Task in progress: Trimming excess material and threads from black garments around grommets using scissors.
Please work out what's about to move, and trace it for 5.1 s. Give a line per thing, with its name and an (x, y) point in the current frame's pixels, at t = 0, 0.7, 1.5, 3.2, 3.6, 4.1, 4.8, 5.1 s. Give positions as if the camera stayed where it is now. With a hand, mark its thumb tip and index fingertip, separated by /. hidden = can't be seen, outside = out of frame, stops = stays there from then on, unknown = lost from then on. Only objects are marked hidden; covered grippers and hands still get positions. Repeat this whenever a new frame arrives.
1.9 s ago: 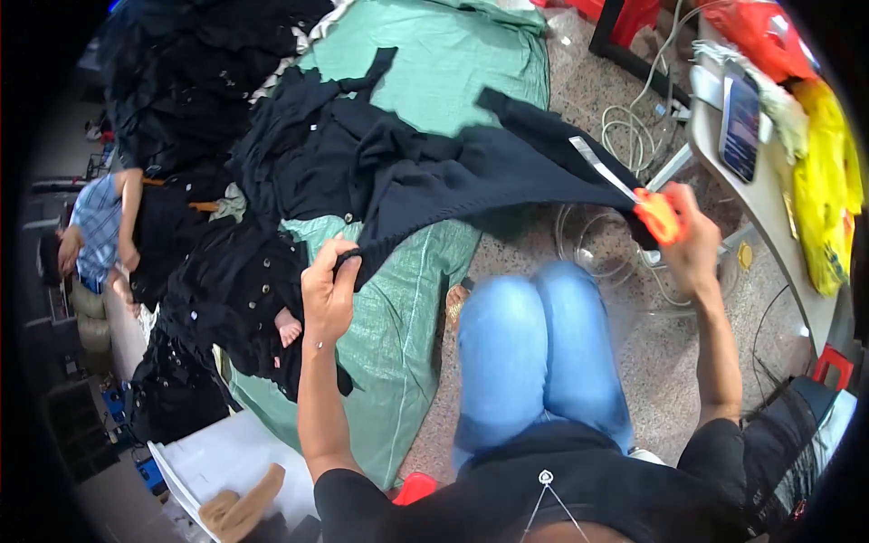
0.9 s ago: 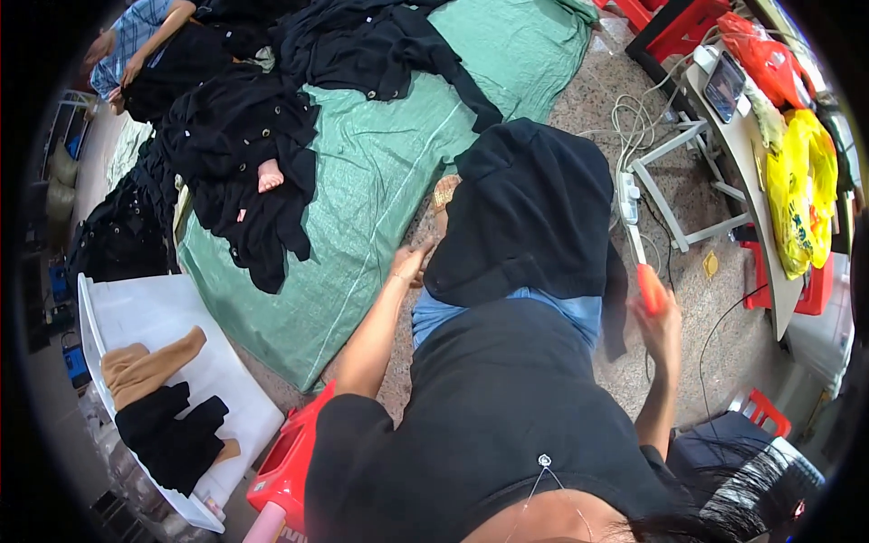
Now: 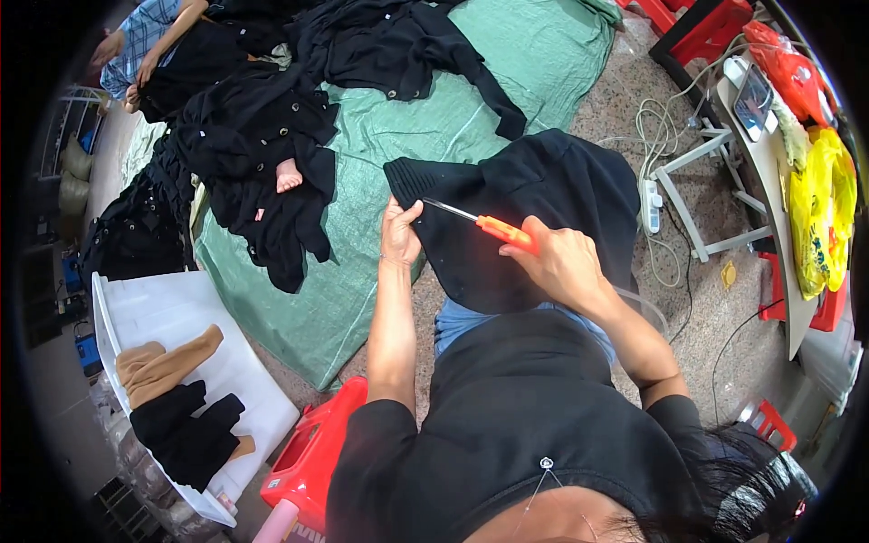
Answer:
black buttoned cardigan: (530, 204) (531, 213) (534, 213) (552, 225) (515, 207) (539, 229) (561, 224) (531, 225)
orange-handled trimming tool: (493, 227) (492, 250) (542, 250) (620, 257) (718, 250) (640, 238) (699, 174) (626, 224)
left hand: (422, 203)/(416, 176) (403, 200)/(410, 191) (447, 266)/(452, 261) (488, 246)/(477, 248) (236, 221)/(237, 203) (264, 153)/(254, 150) (460, 239)/(444, 211) (447, 276)/(434, 267)
right hand: (506, 250)/(537, 242) (508, 272)/(534, 260) (552, 276)/(574, 264) (614, 293)/(627, 282) (700, 260)/(715, 233) (622, 273)/(648, 248) (687, 197)/(697, 181) (617, 255)/(637, 232)

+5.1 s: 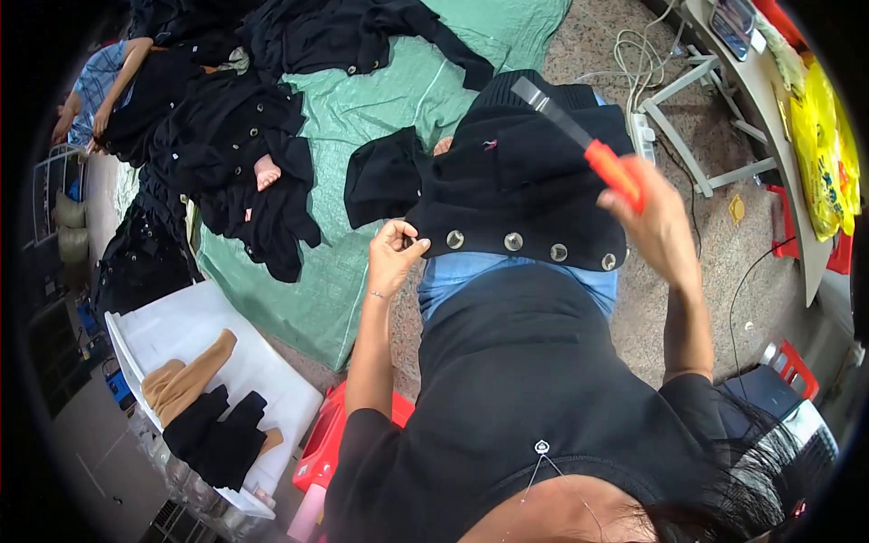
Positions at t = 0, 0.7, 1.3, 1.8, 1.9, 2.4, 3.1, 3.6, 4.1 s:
black buttoned cardigan: (509, 176) (511, 173) (524, 171) (527, 167) (529, 166) (520, 167) (527, 163) (530, 159) (538, 163)
orange-handled trimming tool: (603, 163) (492, 254) (534, 262) (593, 258) (586, 259) (554, 263) (601, 270) (592, 269) (637, 288)
left hand: (429, 242)/(414, 234) (418, 246)/(402, 235) (451, 253)/(438, 237) (488, 250)/(488, 231) (478, 247)/(475, 233) (467, 250)/(463, 236) (508, 243)/(514, 228) (509, 243)/(519, 226) (562, 252)/(568, 240)
right hand: (597, 199)/(618, 171) (513, 271)/(538, 252) (548, 283)/(573, 267) (597, 281)/(618, 272) (593, 284)/(613, 274) (561, 287)/(585, 275) (608, 294)/(623, 288) (598, 294)/(617, 289) (639, 311)/(653, 315)

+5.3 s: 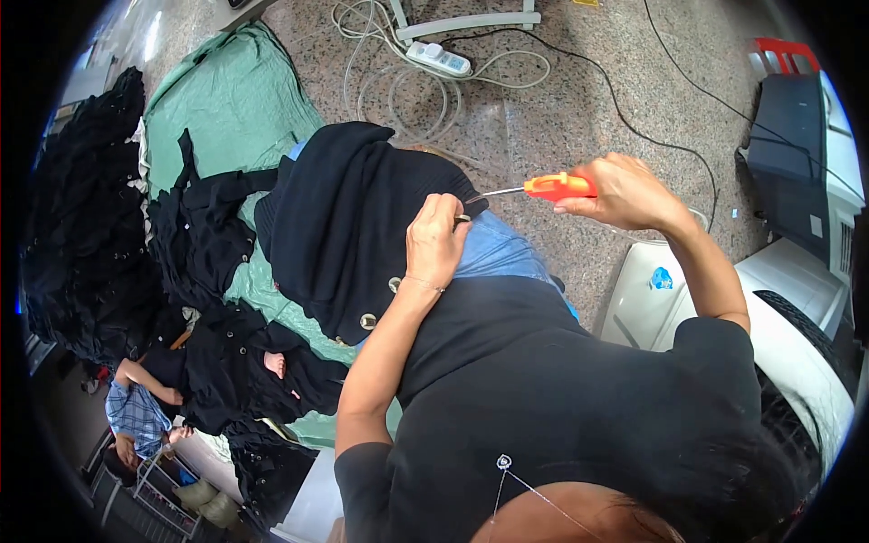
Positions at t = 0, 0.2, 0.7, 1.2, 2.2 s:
black buttoned cardigan: (353, 217) (356, 214) (354, 220) (259, 320) (230, 224)
orange-handled trimming tool: (543, 187) (542, 190) (567, 126) (478, 82) (596, 68)
left hand: (467, 228)/(456, 213) (468, 226)/(459, 215) (375, 252)/(298, 220) (208, 406)/(193, 393) (270, 242)/(249, 237)
right hand: (559, 210)/(585, 190) (559, 212)/(588, 193) (564, 151)/(566, 136) (476, 104)/(487, 95) (705, 75)/(698, 56)

